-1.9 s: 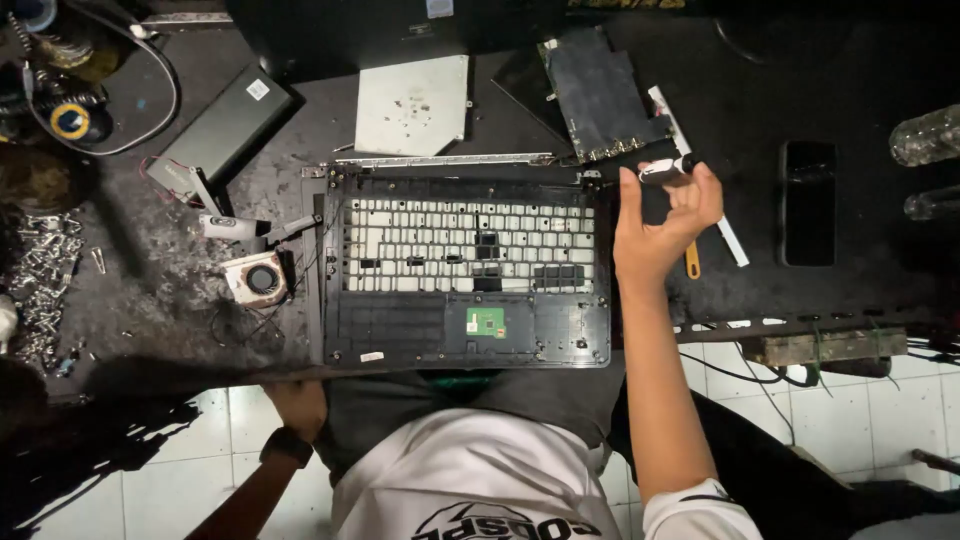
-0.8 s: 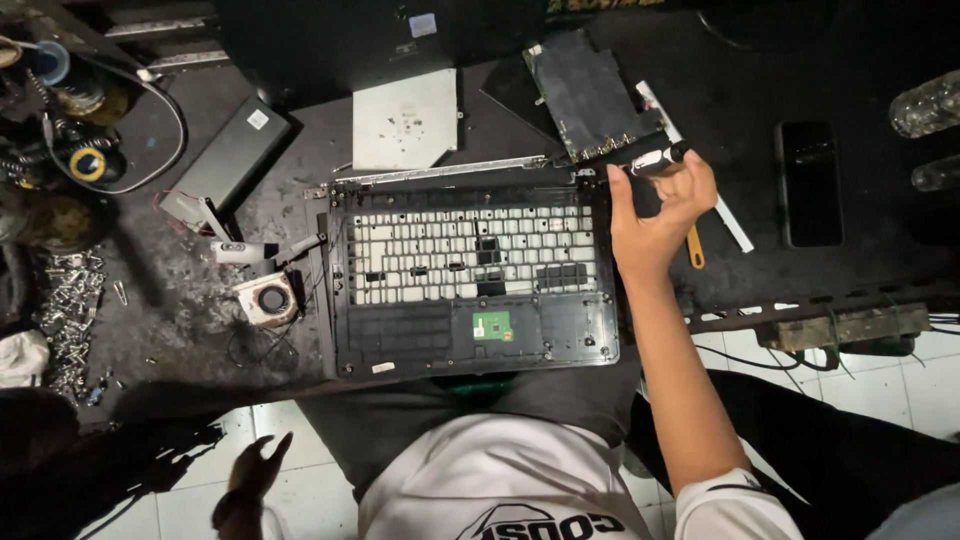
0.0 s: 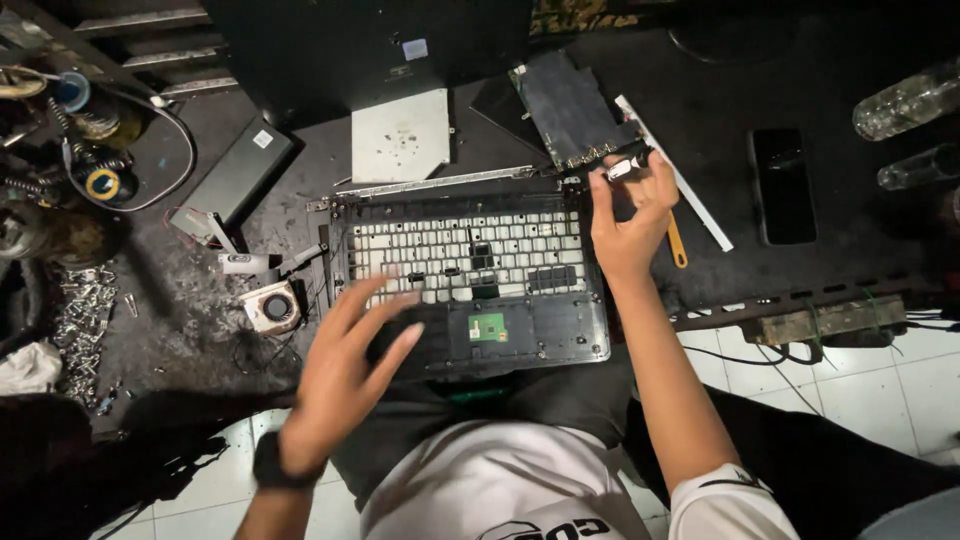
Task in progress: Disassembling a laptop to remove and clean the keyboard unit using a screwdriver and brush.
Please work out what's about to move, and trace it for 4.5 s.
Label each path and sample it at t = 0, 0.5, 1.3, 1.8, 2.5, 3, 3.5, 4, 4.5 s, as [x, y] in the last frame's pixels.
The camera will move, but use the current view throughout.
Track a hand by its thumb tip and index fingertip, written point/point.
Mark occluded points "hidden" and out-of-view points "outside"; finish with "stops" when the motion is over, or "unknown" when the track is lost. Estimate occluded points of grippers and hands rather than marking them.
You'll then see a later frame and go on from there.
black and white screwdriver: [622, 168] [637, 167] [624, 164] [629, 168] [610, 167] [508, 164] [510, 164] [497, 176] [402, 160]
left hand: [415, 333]/[414, 299] [443, 297]/[440, 256] [441, 294]/[439, 253] [441, 293]/[439, 254] [441, 293]/[436, 253] [436, 294]/[433, 252] [435, 293]/[431, 251] stops
right hand: [599, 176]/[653, 158] [609, 176]/[680, 153] [594, 177]/[660, 152] [604, 177]/[676, 160] [583, 180]/[649, 154] [489, 180]/[534, 125] [490, 177]/[540, 130] [481, 188]/[516, 147] [385, 184]/[407, 122]

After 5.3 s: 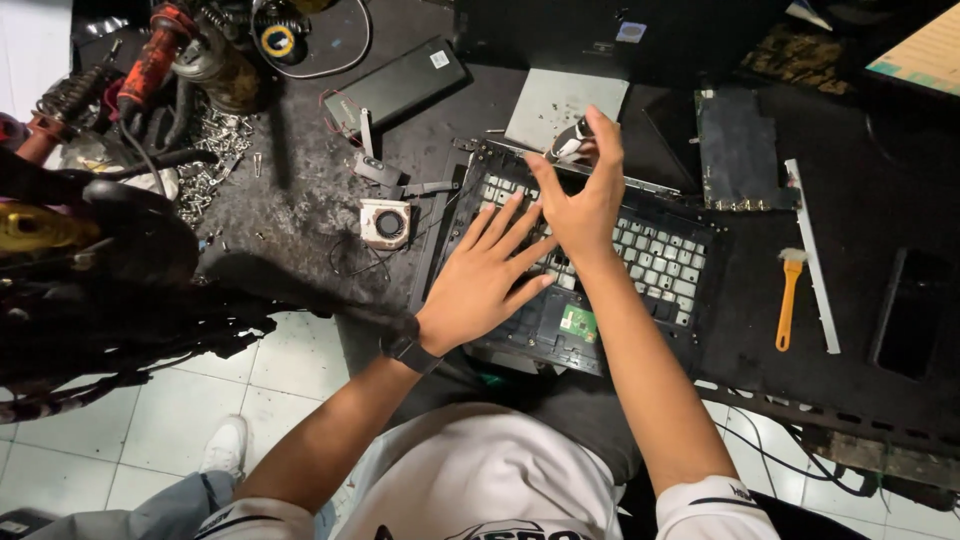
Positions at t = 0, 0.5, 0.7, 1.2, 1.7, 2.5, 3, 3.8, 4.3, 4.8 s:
black and white screwdriver: [567, 143] [564, 145] [556, 147] [517, 120] [520, 118] [505, 122] [508, 123] [497, 151] [481, 197] [475, 204]
left hand: [553, 277]/[559, 237] [553, 277]/[554, 238] [557, 275]/[547, 233] [550, 277]/[547, 226] [547, 275]/[546, 226] [551, 276]/[542, 231] [550, 276]/[540, 238] [553, 277]/[535, 247] [541, 274]/[525, 262] [536, 277]/[519, 258]
right hand: [533, 153]/[601, 107] [546, 159]/[590, 116] [539, 159]/[580, 115] [497, 138]/[535, 92] [504, 140]/[543, 87] [485, 141]/[536, 86] [487, 145]/[536, 84] [469, 178]/[533, 105] [464, 217]/[502, 149] [465, 227]/[489, 164]

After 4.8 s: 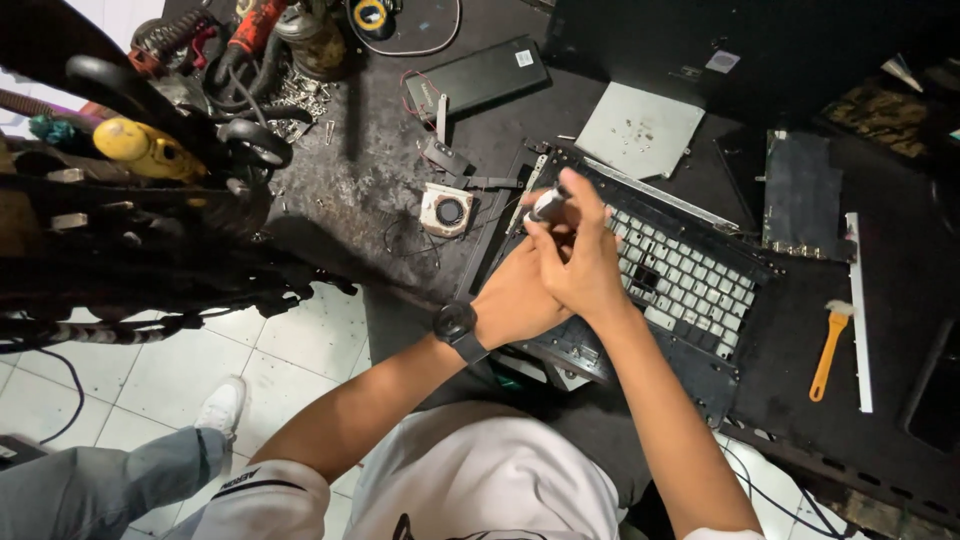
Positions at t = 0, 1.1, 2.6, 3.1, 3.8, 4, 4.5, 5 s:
black and white screwdriver: [545, 206] [525, 303] [612, 349] [595, 354] [629, 359] [628, 363] [611, 365] [687, 327]
left hand: [586, 287]/[570, 266] [584, 232]/[610, 190] [565, 219]/[620, 210] [589, 272]/[611, 231] [592, 274]/[615, 232] stops
right hand: [528, 227]/[569, 169] [510, 312]/[553, 288] [589, 352]/[656, 341] [573, 354]/[630, 353] [603, 359]/[675, 357] [601, 366]/[669, 362] [595, 370]/[641, 362] [654, 322]/[750, 324]

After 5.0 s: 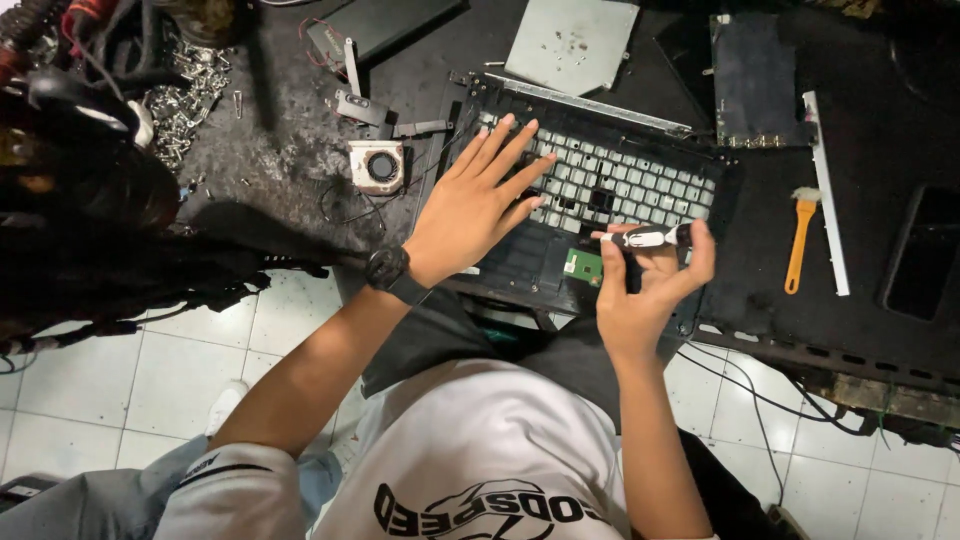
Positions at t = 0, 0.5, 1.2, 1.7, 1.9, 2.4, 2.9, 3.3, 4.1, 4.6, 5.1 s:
black and white screwdriver: [642, 239] [639, 239] [631, 236] [637, 238] [642, 240] [630, 242] [629, 242] [721, 257] [692, 249] [727, 277] [693, 310]
left hand: [542, 197]/[554, 157] [569, 122]/[538, 115] [545, 61]/[532, 70] [511, 26]/[517, 45] [485, 14]/[499, 39] [539, 217]/[550, 184] stops
right hand: [611, 242]/[702, 222] [611, 242]/[697, 222] [606, 239]/[681, 219] [609, 240]/[684, 226] [612, 242]/[689, 227] [599, 244]/[673, 230] [597, 245]/[669, 230] [680, 257]/[794, 247] [664, 259]/[744, 232] [687, 274]/[798, 267] [658, 306]/[750, 303]

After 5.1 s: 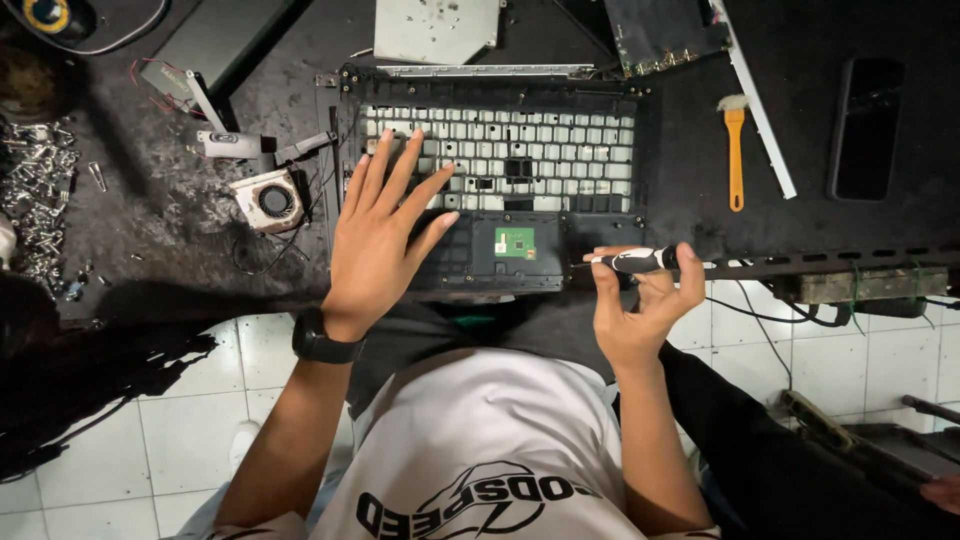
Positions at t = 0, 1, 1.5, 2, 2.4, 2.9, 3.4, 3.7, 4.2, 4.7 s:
black and white screwdriver: [633, 261] [637, 265] [625, 274] [618, 277] [711, 230] [696, 227] [675, 220] [712, 248] [682, 264] [694, 258]
right hand: [600, 264]/[686, 241] [607, 273]/[689, 240] [598, 283]/[668, 255] [596, 286]/[656, 261] [672, 228]/[791, 220] [658, 228]/[766, 216] [645, 230]/[729, 194] [655, 243]/[785, 239] [637, 269]/[743, 250] [650, 262]/[765, 244]

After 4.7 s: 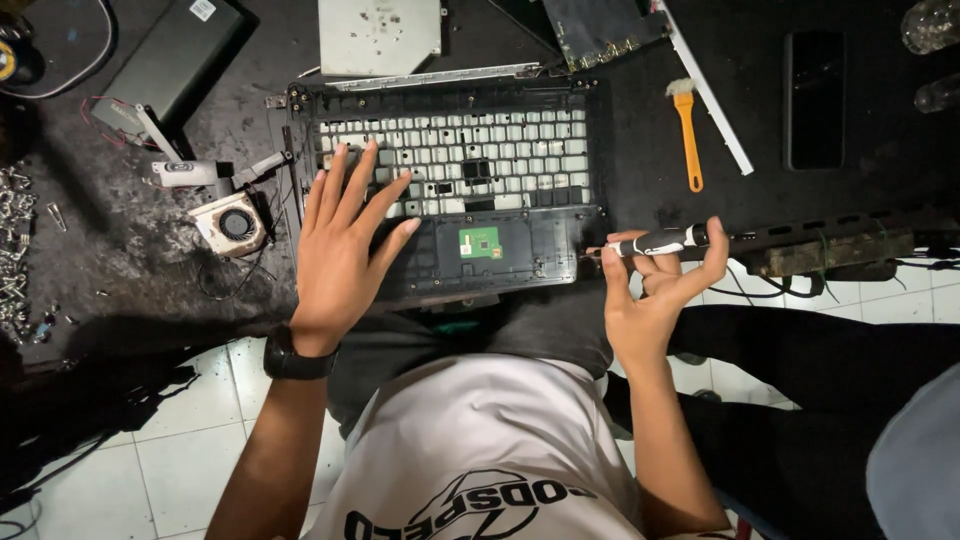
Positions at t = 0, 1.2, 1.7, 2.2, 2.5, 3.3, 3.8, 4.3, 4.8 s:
black and white screwdriver: [654, 241] [671, 265] [655, 254] [672, 231] [657, 235] [685, 228] [663, 201] [640, 174] [628, 184]
black laptop palmrest keyboard frame: [456, 192] [456, 192] [456, 192] [456, 192] [456, 192] [475, 224] [513, 181] [364, 222] [360, 227]
left hand: [417, 220]/[411, 177] [418, 220]/[412, 177] [420, 220]/[414, 177] [413, 221]/[408, 179] [410, 223]/[405, 182] [350, 274]/[361, 257] [443, 379]/[430, 327] [367, 307]/[359, 242] [347, 308]/[341, 287]
right hand: [613, 250]/[718, 221] [636, 269]/[734, 253] [630, 262]/[707, 227] [620, 239]/[625, 231] [599, 246]/[614, 249] [670, 251]/[663, 263] [719, 273]/[717, 289] [625, 204]/[600, 179] [680, 170]/[697, 177]

